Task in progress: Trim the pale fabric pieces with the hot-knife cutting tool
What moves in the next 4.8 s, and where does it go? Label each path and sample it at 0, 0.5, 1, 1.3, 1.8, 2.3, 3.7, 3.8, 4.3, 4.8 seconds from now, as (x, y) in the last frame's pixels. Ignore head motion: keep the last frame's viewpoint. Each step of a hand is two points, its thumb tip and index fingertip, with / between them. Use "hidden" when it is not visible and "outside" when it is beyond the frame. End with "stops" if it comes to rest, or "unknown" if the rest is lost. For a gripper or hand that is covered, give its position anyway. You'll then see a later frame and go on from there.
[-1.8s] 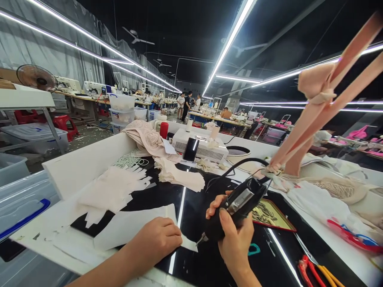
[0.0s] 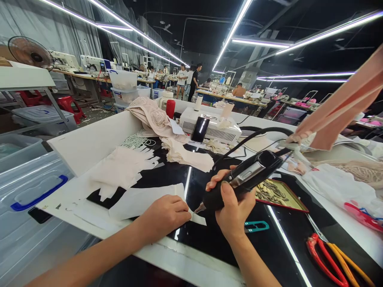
black hot-knife cutting tool: (244, 177) (245, 178) (245, 178) (248, 179) (254, 181) (250, 186) (253, 185) (253, 182) (255, 169) (249, 168)
pale fabric piece: (151, 201) (150, 200) (150, 201) (150, 200) (151, 200) (150, 200) (165, 200) (168, 200) (169, 224) (167, 224)
left hand: (187, 214)/(187, 220) (187, 214)/(186, 220) (186, 214)/(186, 220) (186, 213)/(186, 220) (187, 214)/(186, 220) (186, 213)/(186, 219) (178, 205)/(180, 209) (173, 203)/(175, 208) (177, 214)/(179, 218) (190, 214)/(202, 204)
right hand: (220, 179)/(230, 173) (222, 181)/(232, 173) (222, 181)/(232, 175) (223, 181)/(234, 174) (229, 182)/(242, 175) (226, 187)/(237, 176) (232, 184)/(240, 177) (232, 180)/(241, 175) (235, 169)/(242, 168) (227, 170)/(234, 169)

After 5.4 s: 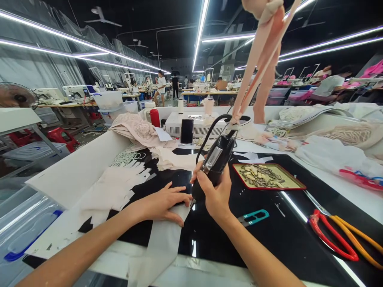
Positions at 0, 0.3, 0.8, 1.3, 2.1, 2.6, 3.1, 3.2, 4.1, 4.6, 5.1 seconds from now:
black hot-knife cutting tool: (214, 163) (213, 165) (213, 167) (211, 173) (211, 172) (211, 176) (222, 181) (224, 182) (213, 167) (196, 159) (192, 160)
left hand: (184, 227)/(189, 212) (186, 226)/(189, 212) (185, 228)/(190, 211) (182, 235)/(194, 207) (166, 220)/(171, 222) (165, 214)/(175, 215) (170, 208)/(178, 209) (170, 208)/(178, 209) (165, 212)/(175, 212) stops
right hand: (196, 170)/(204, 164) (195, 172)/(204, 165) (193, 176)/(201, 171) (191, 182)/(199, 172) (191, 181)/(198, 175) (193, 180)/(201, 171) (203, 185)/(211, 175) (204, 185)/(213, 176) (192, 174)/(202, 164) (178, 166)/(187, 159) (178, 167)/(185, 161)

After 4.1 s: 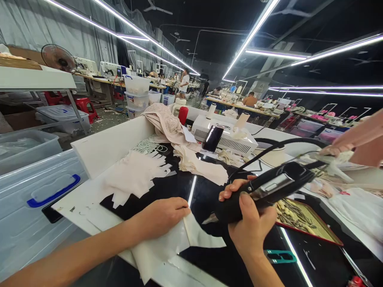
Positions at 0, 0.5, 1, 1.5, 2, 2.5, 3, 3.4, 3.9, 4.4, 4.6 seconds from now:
black hot-knife cutting tool: (266, 190) (241, 173) (237, 173) (249, 179) (246, 182) (250, 187) (297, 210) (304, 218) (306, 219) (294, 210) (282, 206)
pale fabric piece: (175, 241) (175, 240) (175, 240) (175, 243) (174, 244) (174, 242) (177, 239) (169, 227) stops
left hand: (179, 212)/(189, 215) (179, 215)/(189, 216) (179, 214)/(189, 214) (186, 220)/(191, 222) (183, 221)/(190, 225) (185, 221)/(189, 224) (195, 230)/(204, 235) (195, 235)/(202, 238) (199, 252)/(201, 242) stops
right hand: (237, 189)/(248, 181) (218, 174)/(227, 169) (217, 175)/(226, 171) (224, 179)/(234, 172) (222, 184)/(231, 176) (224, 188)/(235, 181) (257, 208)/(269, 197) (258, 214)/(275, 203) (259, 216)/(277, 206) (253, 207)/(266, 198) (245, 204)/(259, 194)

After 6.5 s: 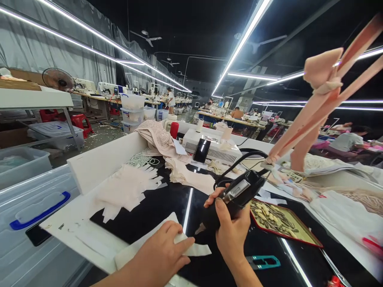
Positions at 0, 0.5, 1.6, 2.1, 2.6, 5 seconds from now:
black hot-knife cutting tool: (235, 196) (287, 200) stops
pale fabric piece: (159, 235) (173, 243) (192, 176) (193, 172) (194, 179) (194, 179)
left hand: (186, 257)/(193, 241) (177, 229)/(181, 236) (184, 157)/(186, 156) (185, 153)/(188, 153) (165, 162)/(163, 160) (172, 213)/(164, 220)
right hand: (216, 195)/(225, 190) (257, 217)/(282, 205) (204, 173)/(205, 169) (202, 170)/(199, 175) (203, 176)/(203, 173) (160, 264)/(159, 265)

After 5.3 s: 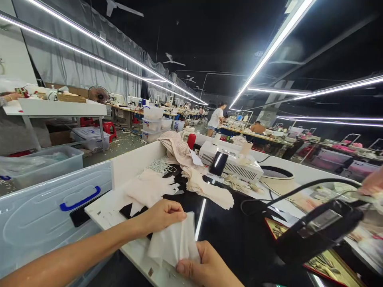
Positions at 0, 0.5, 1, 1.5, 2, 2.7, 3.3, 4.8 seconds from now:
black hot-knife cutting tool: (320, 230) (320, 230) (320, 230) (320, 230) (325, 227) (296, 246) (290, 244) (289, 242)
pale fabric piece: (175, 242) (197, 209) (199, 224) (196, 230) stops
left hand: (190, 217)/(177, 223) (197, 209)/(190, 211) (202, 259)/(206, 248) (196, 256)/(195, 253) (206, 271)/(202, 266) (206, 259)/(208, 268) (211, 260)/(209, 266) (205, 264)/(209, 268)
right hand: (176, 268)/(170, 270) (200, 215)/(196, 226) (229, 221)/(216, 209) (235, 237)/(214, 223) (274, 225)/(322, 211) (251, 230)/(272, 210) (242, 228)/(263, 210) (244, 227)/(263, 212)

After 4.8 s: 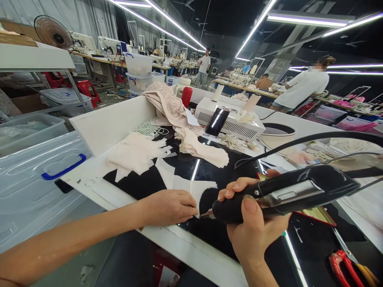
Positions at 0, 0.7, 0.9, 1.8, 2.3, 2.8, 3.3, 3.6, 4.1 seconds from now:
black hot-knife cutting tool: (284, 195) (281, 192) (279, 190) (316, 177) (316, 176) (315, 174) (317, 175) (317, 176) (318, 180)
pale fabric piece: (186, 187) (185, 186) (185, 186) (180, 195) (176, 196) stops
left hand: (194, 216)/(198, 217) (194, 216)/(198, 217) (194, 216)/(198, 217) (198, 222)/(201, 222) (207, 216)/(215, 208) (206, 213)/(214, 206) (204, 211)/(212, 205) stops
right hand: (243, 190)/(269, 172) (242, 186)/(268, 170) (242, 185)/(268, 169) (271, 173)/(299, 162) (263, 175)/(289, 164) (260, 175)/(287, 163) (261, 175)/(287, 162) (261, 174)/(284, 163) (261, 178)/(288, 166)

